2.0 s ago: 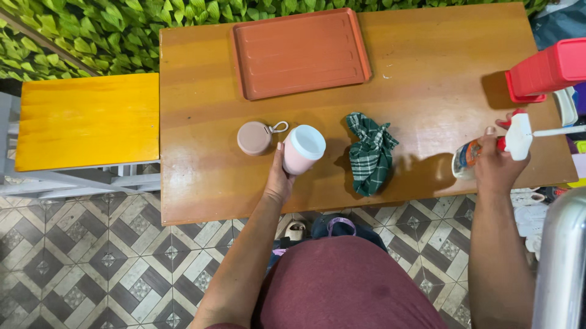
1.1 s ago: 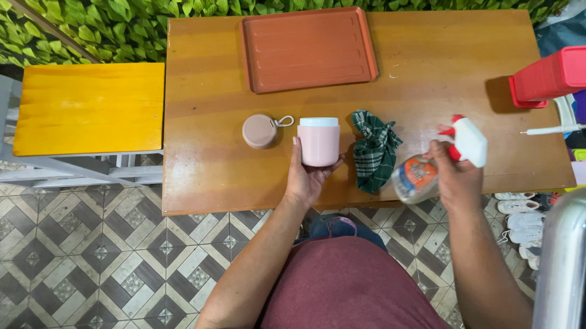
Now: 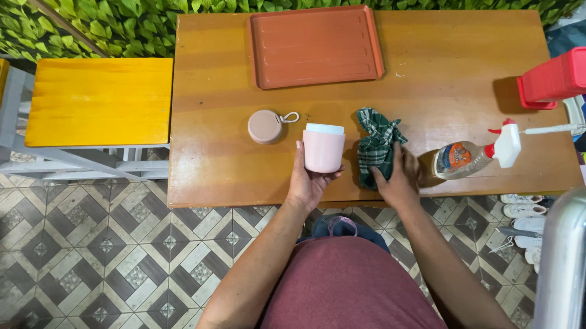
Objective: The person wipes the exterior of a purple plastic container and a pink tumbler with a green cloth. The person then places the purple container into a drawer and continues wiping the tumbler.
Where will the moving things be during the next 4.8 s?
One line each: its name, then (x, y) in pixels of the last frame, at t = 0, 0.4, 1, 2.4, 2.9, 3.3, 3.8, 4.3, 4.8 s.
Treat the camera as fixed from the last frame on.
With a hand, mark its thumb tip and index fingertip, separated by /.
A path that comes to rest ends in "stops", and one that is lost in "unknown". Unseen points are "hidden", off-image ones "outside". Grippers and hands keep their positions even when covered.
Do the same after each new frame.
pink tumbler with white rim: (323, 148) (332, 142) (331, 147) (328, 158) (337, 149) (337, 155) (343, 166) (343, 165) (333, 150)
green plaid cloth: (378, 148) (336, 173) (369, 134) (357, 137) (369, 155) (366, 163) (367, 143) stops
left hand: (294, 143)/(330, 145) (312, 147)/(335, 145) (307, 141)/(331, 139) (322, 144)/(335, 149) (315, 134)/(338, 141) (325, 138)/(323, 133) (319, 140)/(329, 143) (333, 146)/(333, 136) (349, 144)/(326, 136)
right hand: (376, 168)/(398, 147) (340, 184)/(356, 167) (350, 153)/(352, 142) (356, 148)/(346, 149) (366, 152)/(359, 148) (353, 169)/(353, 162) (374, 143)/(362, 146) (374, 149)/(361, 145) (364, 150)/(360, 141)

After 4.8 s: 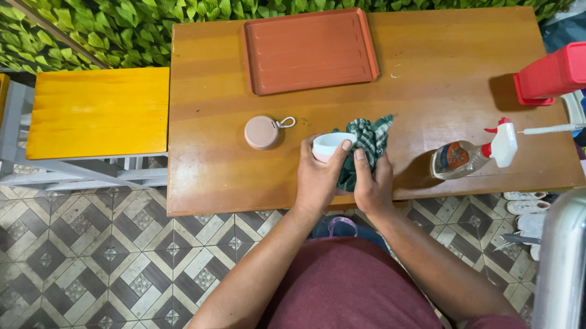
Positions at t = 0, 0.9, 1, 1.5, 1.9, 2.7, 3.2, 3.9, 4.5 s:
pink tumbler with white rim: (331, 154) (350, 157) (348, 162) (352, 179) (336, 161) (339, 172) (331, 156) (333, 148) (337, 148)
green plaid cloth: (364, 146) (347, 148) (345, 148) (336, 148) (392, 139) (354, 171) (364, 157) (366, 139) (371, 132)
left hand: (347, 148)/(324, 139) (372, 185)/(335, 130) (369, 189)/(334, 133) (368, 212)/(343, 152) (357, 189)/(328, 135) (352, 202)/(348, 137) (332, 149)/(322, 124) (322, 129)/(321, 126) (326, 133)/(319, 119)
right hand: (362, 153)/(358, 143) (364, 148)/(345, 144) (361, 150)/(344, 145) (349, 167)/(342, 161) (410, 137)/(393, 130) (338, 202)/(342, 195) (351, 150)/(341, 142) (336, 137)/(326, 134) (346, 124)/(334, 126)

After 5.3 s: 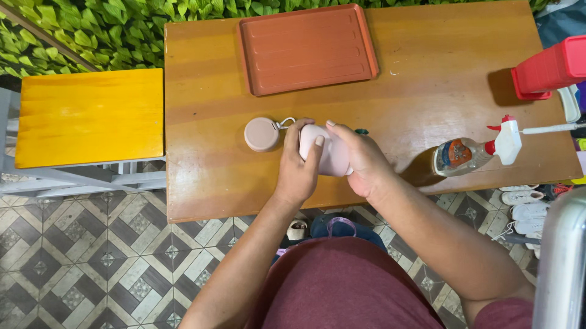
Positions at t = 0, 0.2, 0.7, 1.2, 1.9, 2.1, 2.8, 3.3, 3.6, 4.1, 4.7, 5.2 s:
pink tumbler with white rim: (328, 151) (320, 157) (325, 151) (310, 160) (330, 147) (326, 151) (335, 162) (322, 158) (322, 158) (317, 155) (334, 171) (326, 163)
green plaid cloth: (361, 133) (345, 159) (356, 130) (358, 142) (368, 137) (357, 133) (347, 131) (351, 145) (346, 152) (341, 165) (349, 210) (344, 205)
left hand: (317, 140)/(311, 124) (306, 126)/(319, 136) (315, 132)/(313, 128) (292, 138)/(317, 147) (304, 145)/(315, 147) (294, 149)/(314, 147) (314, 151)/(324, 146) (326, 155)/(313, 141) (315, 153)/(314, 143) (318, 150)/(299, 135) (336, 176)/(326, 152) (344, 187)/(304, 142)
right hand: (337, 126)/(326, 132) (306, 167)/(314, 150) (329, 128)/(322, 135) (353, 138)/(353, 142) (369, 128)/(357, 121) (360, 125)/(348, 121) (358, 135)/(335, 139) (356, 134)/(340, 135) (355, 135)/(336, 136) (348, 141)/(333, 140) (334, 156)/(320, 154) (350, 156)/(330, 158)

